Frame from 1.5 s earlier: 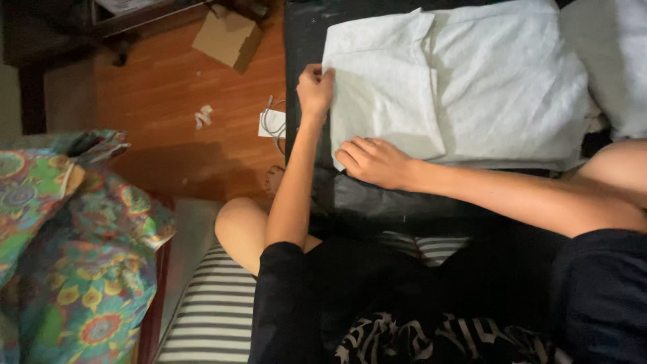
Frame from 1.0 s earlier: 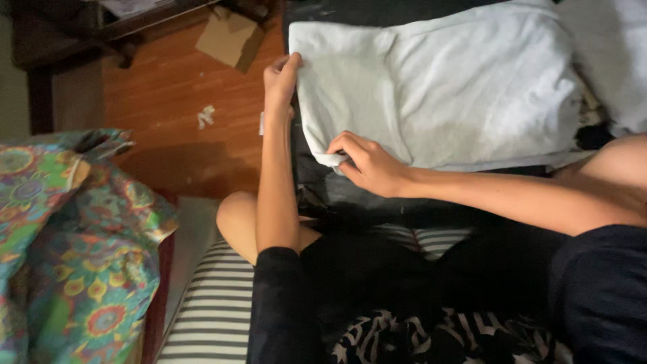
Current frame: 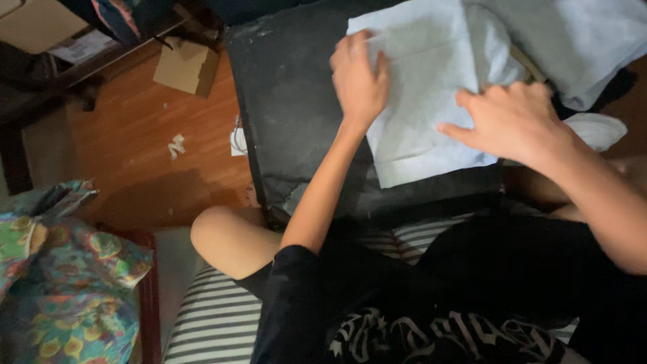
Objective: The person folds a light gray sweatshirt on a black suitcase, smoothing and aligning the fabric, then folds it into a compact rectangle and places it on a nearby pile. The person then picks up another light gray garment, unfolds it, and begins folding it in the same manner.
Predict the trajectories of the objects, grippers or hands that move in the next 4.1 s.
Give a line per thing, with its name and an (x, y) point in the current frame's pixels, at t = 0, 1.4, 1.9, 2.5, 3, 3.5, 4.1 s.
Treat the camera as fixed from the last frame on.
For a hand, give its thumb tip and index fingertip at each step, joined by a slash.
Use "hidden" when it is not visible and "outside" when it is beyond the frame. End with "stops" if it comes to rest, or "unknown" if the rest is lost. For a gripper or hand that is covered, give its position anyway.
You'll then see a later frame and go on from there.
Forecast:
light gray sweatpants: (437, 89) (395, 89) (393, 93) (391, 98) (387, 100) (393, 97) (393, 97)
left hand: (379, 56)/(367, 35) (309, 74)/(287, 55) (336, 102)/(313, 67) (342, 100)/(321, 66) (335, 97)/(317, 64) (334, 99)/(301, 66) (331, 80)/(295, 44)
right hand: (446, 138)/(468, 105) (339, 174)/(330, 113) (361, 180)/(338, 130) (329, 200)/(323, 192) (328, 182)/(313, 171) (364, 126)/(384, 68) (360, 77)/(377, 21)

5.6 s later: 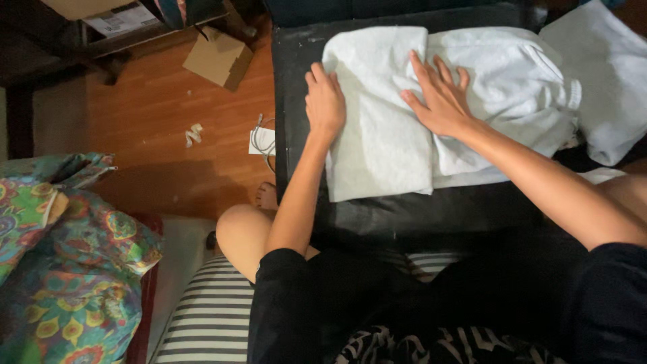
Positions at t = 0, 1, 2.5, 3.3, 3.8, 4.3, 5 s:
light gray sweatpants: (443, 109) (414, 111) (481, 103) (450, 105) (400, 112) (397, 106) (427, 108)
left hand: (335, 73)/(323, 68) (303, 81)/(283, 82) (471, 21)/(456, 5) (382, 64)/(364, 71) (419, 142)/(385, 129) (437, 158)/(420, 150) (412, 105)/(397, 66)
right hand: (406, 97)/(417, 55) (354, 202)/(342, 172) (489, 184)/(469, 145) (393, 140)/(394, 100) (399, 77)/(424, 58) (400, 44)/(405, 34) (416, 89)/(429, 48)

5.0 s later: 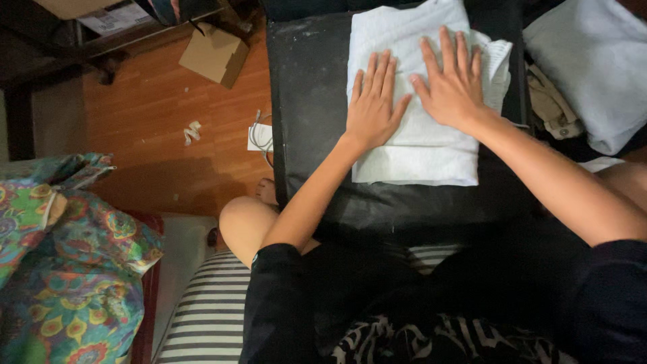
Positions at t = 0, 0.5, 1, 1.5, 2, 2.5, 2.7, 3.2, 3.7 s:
light gray sweatpants: (423, 99) (426, 95) (426, 95) (427, 97) (426, 99) (429, 98) (429, 98) (427, 101) (422, 81)
left hand: (408, 96)/(391, 57) (395, 84)/(394, 46) (384, 63)/(393, 30) (356, 43)/(348, 49) (354, 55)/(350, 51) (369, 44)/(369, 29) (403, 67)/(401, 35) (423, 85)/(422, 48) (388, 99)/(358, 79)
right hand: (412, 80)/(424, 38) (402, 102)/(418, 52) (392, 151)/(391, 115) (385, 185)/(377, 179) (381, 186)/(371, 164) (389, 131)/(380, 114) (402, 131)/(409, 85) (406, 190)/(381, 163) (486, 142)/(468, 114)

